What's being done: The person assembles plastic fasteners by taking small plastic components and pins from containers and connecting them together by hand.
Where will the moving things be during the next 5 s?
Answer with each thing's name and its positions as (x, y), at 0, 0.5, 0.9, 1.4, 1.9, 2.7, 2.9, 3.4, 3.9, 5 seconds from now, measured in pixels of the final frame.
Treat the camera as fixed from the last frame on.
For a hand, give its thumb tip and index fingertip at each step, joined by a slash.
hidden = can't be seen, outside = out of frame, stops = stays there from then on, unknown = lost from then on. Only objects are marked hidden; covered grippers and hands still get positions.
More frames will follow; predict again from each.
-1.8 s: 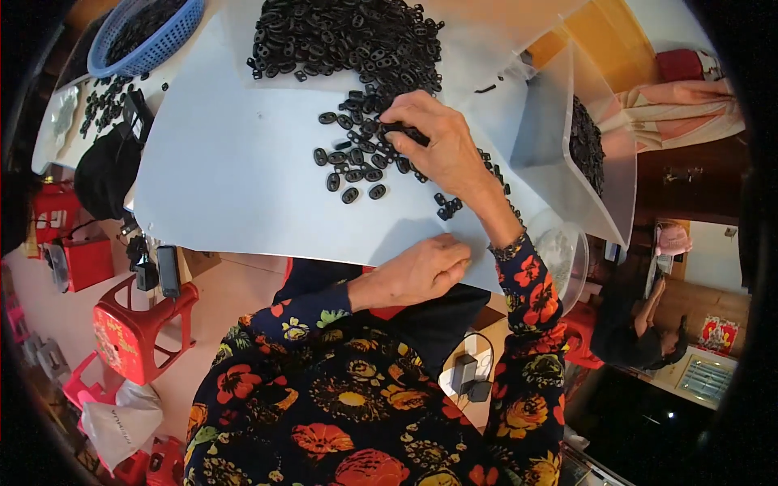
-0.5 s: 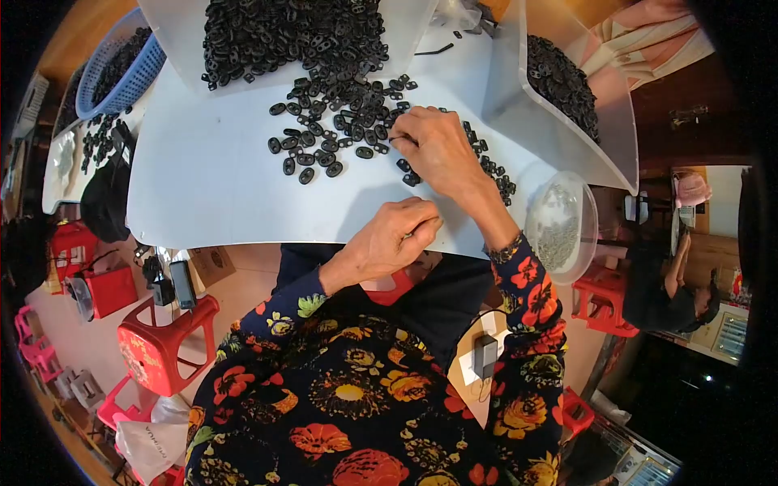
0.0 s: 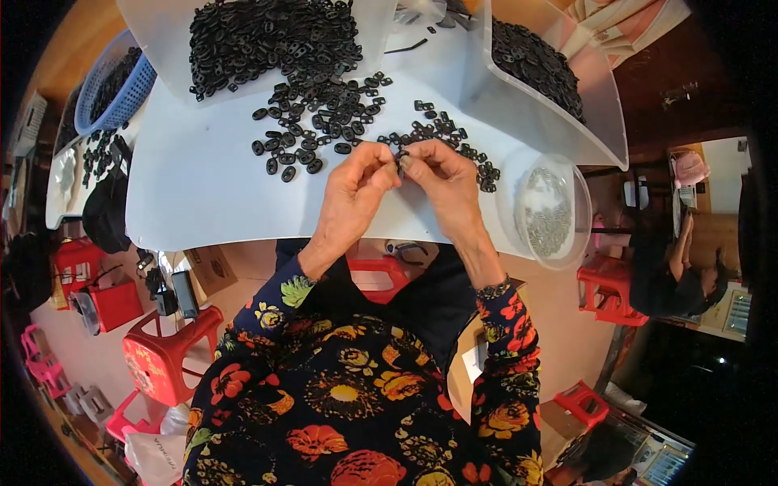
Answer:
small black plastic fastener insert: (400, 158) (411, 166) (411, 177) (413, 174) (410, 184) (406, 200) (406, 202) (408, 199) (417, 196) (412, 184)
small metal pin: hidden hidden hidden hidden hidden hidden hidden hidden (430, 195) (412, 182)
left hand: (388, 168)/(391, 164) (400, 173)/(402, 170) (397, 170)/(409, 167) (403, 176)/(410, 171) (409, 189)/(412, 186) (403, 196)/(406, 201) (401, 196)/(406, 202) (399, 199)/(404, 201) (407, 199)/(409, 198) (408, 193)/(412, 194)
right hand: (403, 160)/(403, 155) (415, 173)/(415, 164) (416, 175)/(413, 169) (422, 179)/(422, 173) (421, 185)/(421, 187) (550, 189)/(550, 183) (543, 191)/(542, 184) (549, 187)/(550, 183) (434, 198)/(432, 189) (424, 179)/(423, 171)

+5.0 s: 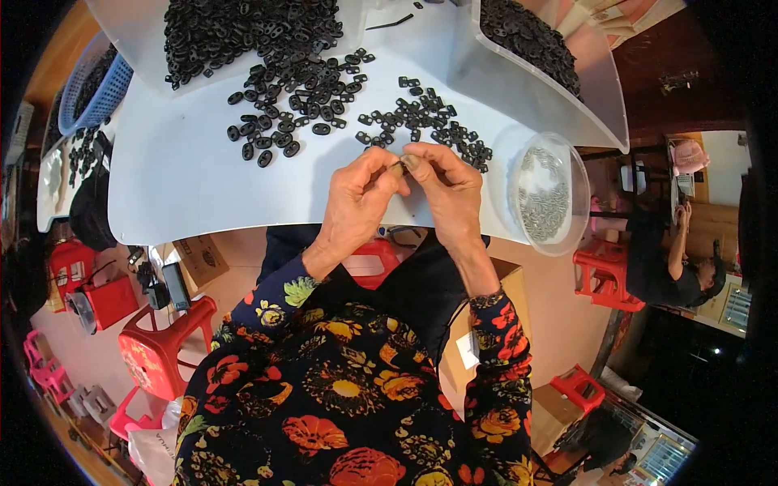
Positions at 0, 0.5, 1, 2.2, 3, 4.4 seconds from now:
small black plastic fastener insert: (399, 165) (398, 166) (400, 166) (414, 167) (411, 172) (407, 170)
black oval plastic fastener frame: hidden hidden hidden hidden (361, 146) (397, 147)
left hand: (394, 175)/(398, 175) (396, 175)/(398, 172) (397, 176)/(401, 174) (318, 141)/(327, 125) (353, 158)/(361, 147) (383, 147)/(395, 154)
right hand: (411, 159)/(410, 151) (410, 157)/(409, 168) (406, 159)/(405, 167) (415, 165)/(415, 162) stops

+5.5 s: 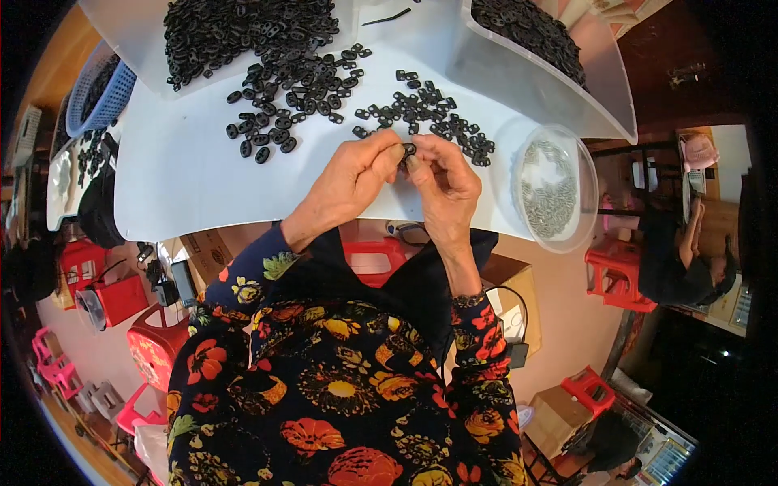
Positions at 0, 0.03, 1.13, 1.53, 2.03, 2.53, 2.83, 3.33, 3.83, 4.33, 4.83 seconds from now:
small black plastic fastener insert: (405, 162) (405, 162) (400, 163) (400, 168) (395, 176) (396, 178) (395, 180) (394, 176) (400, 174) hidden hidden
black oval plastic fastener frame: (408, 151) (408, 151) (400, 160) (401, 164) (395, 173) (395, 175) (395, 177) (394, 173) (400, 173) hidden hidden
left hand: (397, 150)/(395, 163) (397, 150)/(395, 163) (390, 157)/(377, 166) (391, 157)/(376, 168) (386, 166)/(372, 173) (389, 171)/(374, 175) (389, 173)/(373, 176) (390, 164)/(373, 176) (392, 166)/(384, 174) (384, 174)/(381, 191) (398, 186)/(387, 194)
right hand: (409, 163)/(415, 140) (409, 162)/(416, 140) (396, 175)/(404, 143) (386, 180)/(399, 152) (377, 187)/(400, 169) (379, 186)/(401, 171) (381, 186)/(401, 174) (379, 186)/(399, 172) (389, 182)/(398, 170) (527, 23)/(544, 13) (363, 82)/(362, 66)

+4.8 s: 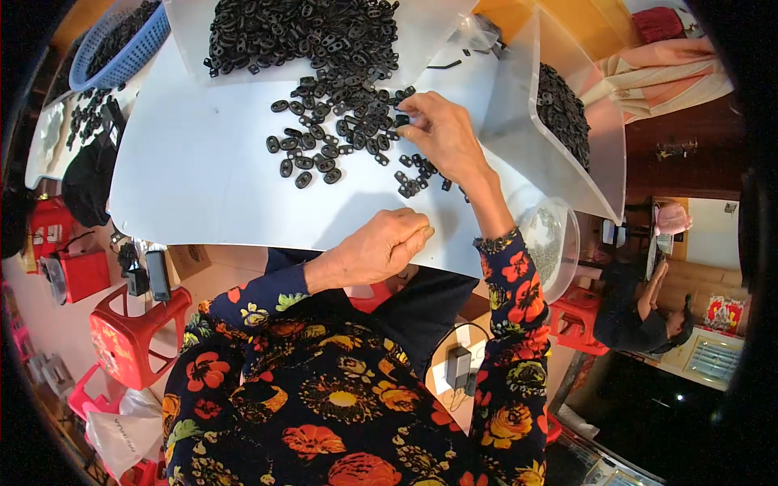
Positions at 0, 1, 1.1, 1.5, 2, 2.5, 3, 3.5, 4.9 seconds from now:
small black plastic fastener insert: hidden hidden hidden hidden (423, 198) (420, 202) (419, 203) (419, 206) (428, 216)
left hand: (428, 234)/(413, 237) (427, 229)/(413, 232) (428, 229)/(413, 232) (416, 217)/(415, 225) (408, 203)/(416, 196) (410, 201)/(417, 200) (412, 198)/(418, 199) (413, 201)/(417, 203) (419, 214)/(424, 214)
right hand: (407, 124)/(409, 109) (406, 127)/(408, 121) (407, 129)/(406, 122) (421, 152)/(422, 147) (433, 204)/(434, 194) (429, 206)/(428, 206) (544, 227)/(543, 217) (545, 222)/(545, 216) (448, 212)/(449, 204)

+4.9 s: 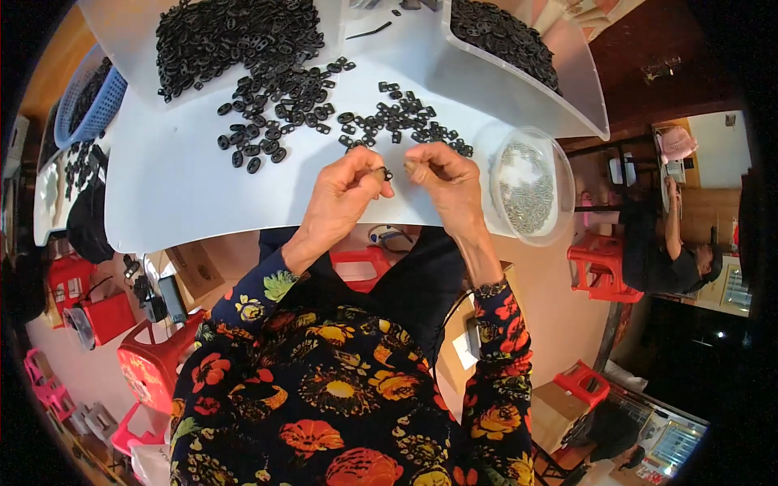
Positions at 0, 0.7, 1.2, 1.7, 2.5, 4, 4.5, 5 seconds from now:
small black plastic fastener insert: (387, 175) (391, 178) (390, 175) (391, 173) (387, 169) (387, 166) (392, 165) (397, 156)
left hand: (376, 175)/(382, 174) (381, 180)/(381, 181) (382, 175)/(385, 178) (384, 175)/(385, 176) (384, 176)/(382, 175) (338, 125)/(351, 112) (359, 131)/(359, 124) (372, 149)/(378, 145)
right hand: (408, 167)/(406, 159) (402, 170)/(398, 164) (398, 164)/(397, 160) (397, 163)/(401, 159) (395, 158)/(396, 166) (391, 166)/(395, 163) (394, 167)/(394, 155) (401, 159)/(396, 146)

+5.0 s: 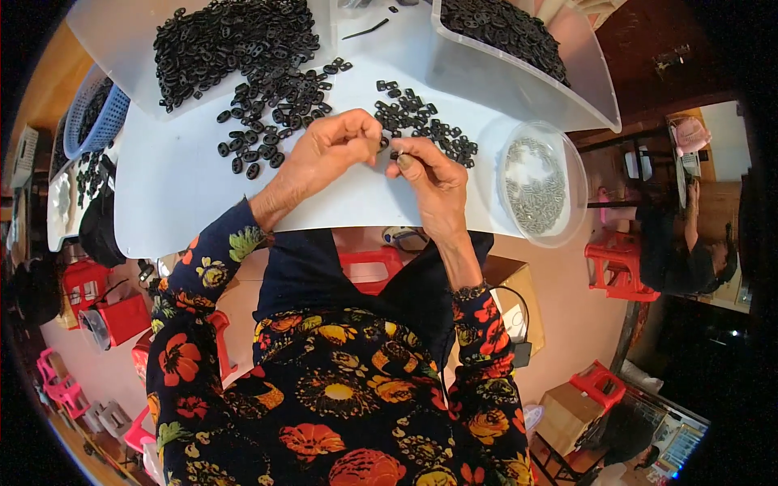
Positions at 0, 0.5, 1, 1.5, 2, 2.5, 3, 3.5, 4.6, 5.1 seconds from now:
small black plastic fastener insert: (395, 156) (392, 162) (395, 159) (397, 161) (391, 172) (401, 164) (401, 161) (386, 169) stops
black oval plastic fastener frame: (383, 142) (396, 141) (362, 202) (368, 176) (375, 149) (379, 148) (389, 156) (379, 165) (373, 151) (382, 152)
left hand: (370, 149)/(375, 145) (382, 149)/(386, 146) (359, 115)/(368, 119) (363, 210)/(373, 191) (371, 166)/(371, 163) (370, 150)/(378, 145) (375, 153)/(386, 153) (370, 170)/(379, 164) (365, 154)/(373, 164) (368, 151)/(377, 162)
right hand: (400, 159)/(394, 145) (396, 161)/(394, 154) (400, 157)/(396, 153) (404, 157)/(399, 152) (399, 168)/(394, 163) (410, 161)/(403, 156) (410, 157)/(405, 153) (394, 166)/(392, 162) (396, 170)/(398, 157) (391, 170)/(399, 162)

